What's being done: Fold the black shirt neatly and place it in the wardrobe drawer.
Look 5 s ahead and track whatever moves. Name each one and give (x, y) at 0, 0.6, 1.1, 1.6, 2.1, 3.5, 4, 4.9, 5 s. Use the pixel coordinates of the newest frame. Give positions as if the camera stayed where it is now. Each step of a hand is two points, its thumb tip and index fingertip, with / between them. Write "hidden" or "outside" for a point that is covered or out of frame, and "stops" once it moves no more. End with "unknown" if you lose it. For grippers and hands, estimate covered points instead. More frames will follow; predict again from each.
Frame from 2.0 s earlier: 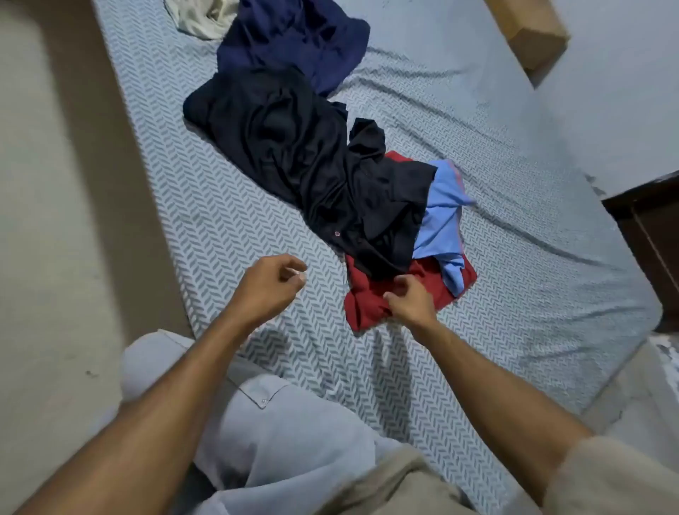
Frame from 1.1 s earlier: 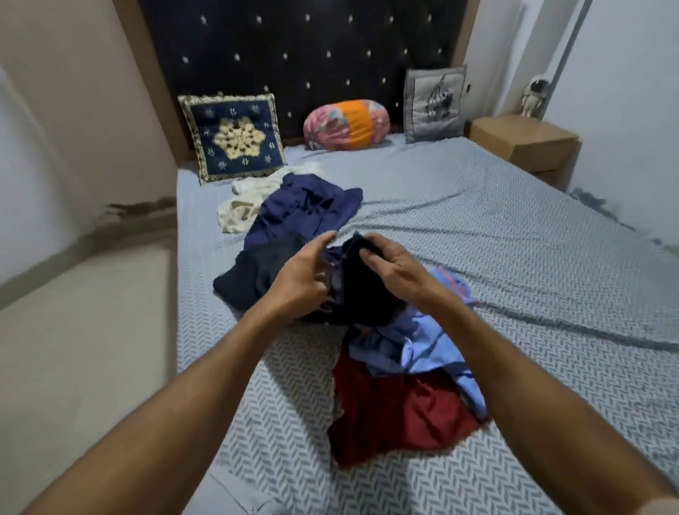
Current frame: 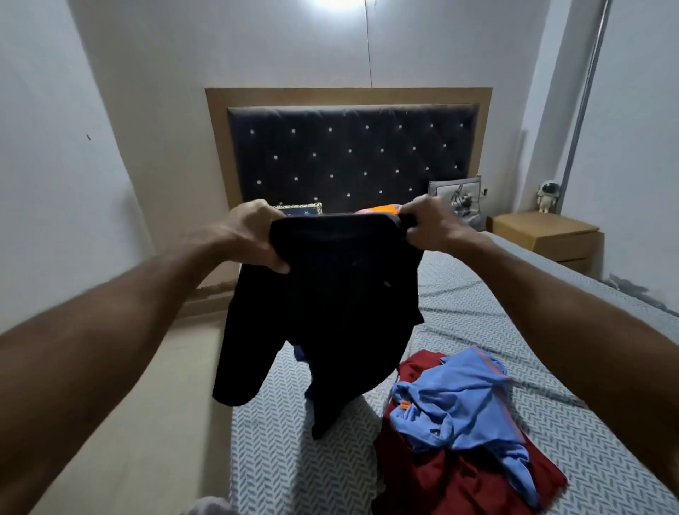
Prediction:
black polo shirt: (334, 303) (329, 301) (326, 350) (330, 325) (333, 301) (351, 434) (350, 432) (349, 430) (343, 424)
left hand: (285, 272)/(289, 249) (236, 223)/(244, 218) (226, 282)/(234, 288) unknown
right hand: (401, 234)/(397, 232) (423, 223)/(420, 214) (421, 283)/(423, 288) unknown

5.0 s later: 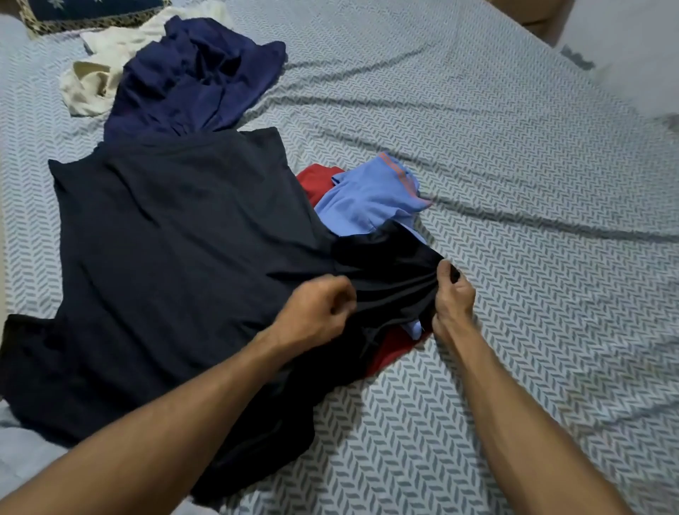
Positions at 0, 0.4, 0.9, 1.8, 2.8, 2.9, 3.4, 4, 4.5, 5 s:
black polo shirt: (191, 281) (235, 312) (245, 226) (215, 293) (150, 325) (161, 315) (146, 327) (212, 294) (225, 301) (227, 274)
left hand: (352, 304)/(351, 302) (398, 241)/(382, 238) (398, 239)/(393, 219) (56, 368)/(32, 356) outside outside outside (205, 407)/(187, 351) (172, 446)/(169, 409) (101, 240)/(92, 253)
right hand: (441, 260)/(432, 271) (423, 274)/(427, 280) (433, 268)/(436, 269) (150, 375)/(155, 361) (18, 481)/(33, 463) outside/(16, 429) outside/(2, 360) (200, 334)/(214, 321) (258, 287)/(264, 291) (150, 289)/(173, 282)

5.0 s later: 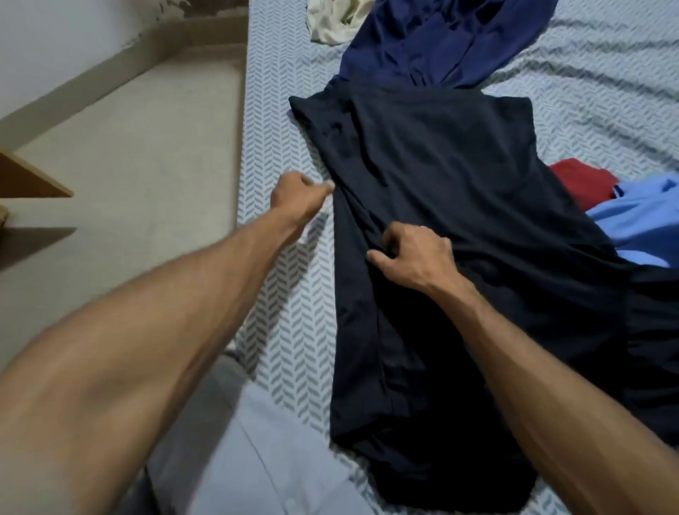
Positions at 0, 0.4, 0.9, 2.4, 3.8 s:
black polo shirt: (456, 265) (446, 227) (468, 242) (483, 317) (458, 298)
left hand: (333, 183)/(320, 194) (315, 93)/(297, 86) (420, 83)/(408, 110) (355, 457)/(340, 435) (450, 317)/(439, 317)
right hand: (369, 252)/(388, 250) (373, 248)/(393, 253) (427, 254)/(441, 274) (489, 365)/(502, 326) (433, 412)/(438, 353)

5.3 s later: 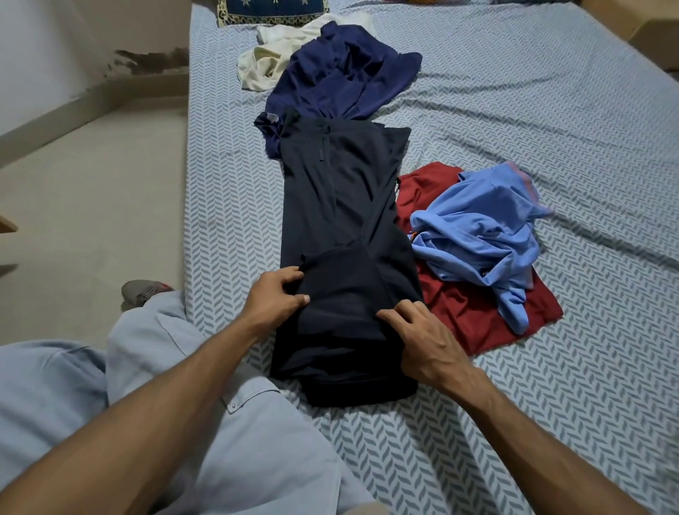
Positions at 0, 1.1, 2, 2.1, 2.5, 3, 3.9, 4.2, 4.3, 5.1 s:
black polo shirt: (342, 260) (346, 266) (343, 264) (343, 263) (344, 267) (347, 268) (341, 257) (343, 247) stops
left hand: (309, 300)/(305, 276) (360, 239)/(347, 233) (337, 237)/(326, 228) (330, 260)/(311, 252) (312, 276)/(306, 278) (314, 336)/(295, 316) (290, 132)/(280, 131) (292, 121)/(286, 123) (290, 120)/(284, 123) (288, 118)/(280, 119)
right hand: (408, 353)/(381, 315) (393, 119)/(394, 129) (388, 221)/(388, 205) (396, 264)/(398, 245) (431, 355)/(405, 301) (445, 361)/(431, 336) (370, 143)/(362, 136) (367, 137)/(365, 134) (367, 132)/(367, 129) (360, 113)/(363, 128)

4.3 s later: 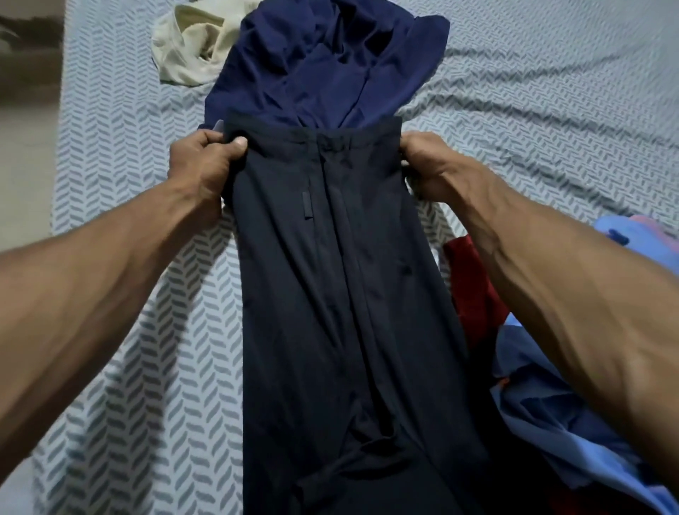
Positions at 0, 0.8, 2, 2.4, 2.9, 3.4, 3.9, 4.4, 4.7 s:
black polo shirt: (350, 350) (345, 352) (372, 419) (363, 429) outside outside outside outside outside
left hand: (248, 142)/(237, 150) (243, 137)/(229, 142) (220, 297)/(228, 270) (264, 267)/(255, 256) (230, 473)/(253, 458) outside outside/(280, 447) outside outside/(232, 506)
right hand: (382, 157)/(383, 152) (371, 125)/(373, 147) (452, 266)/(439, 254) (398, 252)/(418, 243) (564, 407)/(545, 386) outside (489, 475)/(440, 418) (423, 514)/(407, 455) (375, 501)/(384, 474)

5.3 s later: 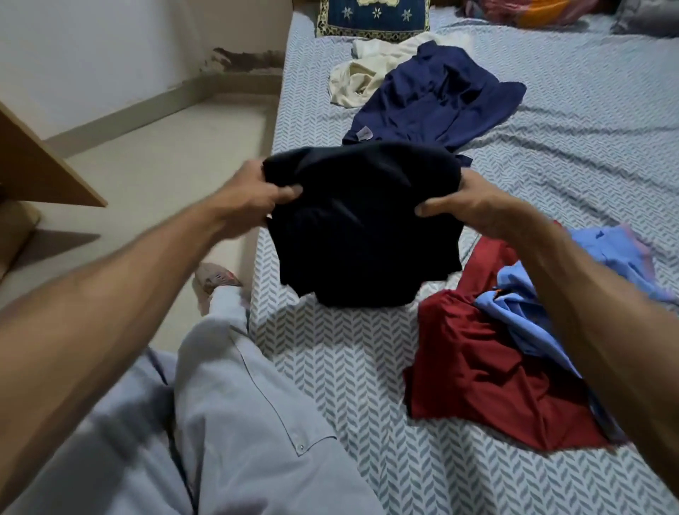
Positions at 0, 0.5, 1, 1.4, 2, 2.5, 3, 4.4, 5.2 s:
black polo shirt: (363, 225) (345, 244) (344, 274) (342, 273) (341, 275) (344, 282) (310, 256) outside outside
left hand: (300, 192)/(306, 177) (263, 288)/(290, 276) (289, 302)/(273, 298) (277, 306)/(269, 307) (279, 277)/(266, 265) (313, 250)/(286, 246) (252, 240)/(259, 226) outside unknown
right hand: (421, 218)/(414, 194) (403, 285)/(393, 269) (398, 299)/(413, 291) (408, 292)/(410, 298) (417, 266)/(434, 276) (370, 250)/(387, 257) (355, 222)/(353, 210) outside outside

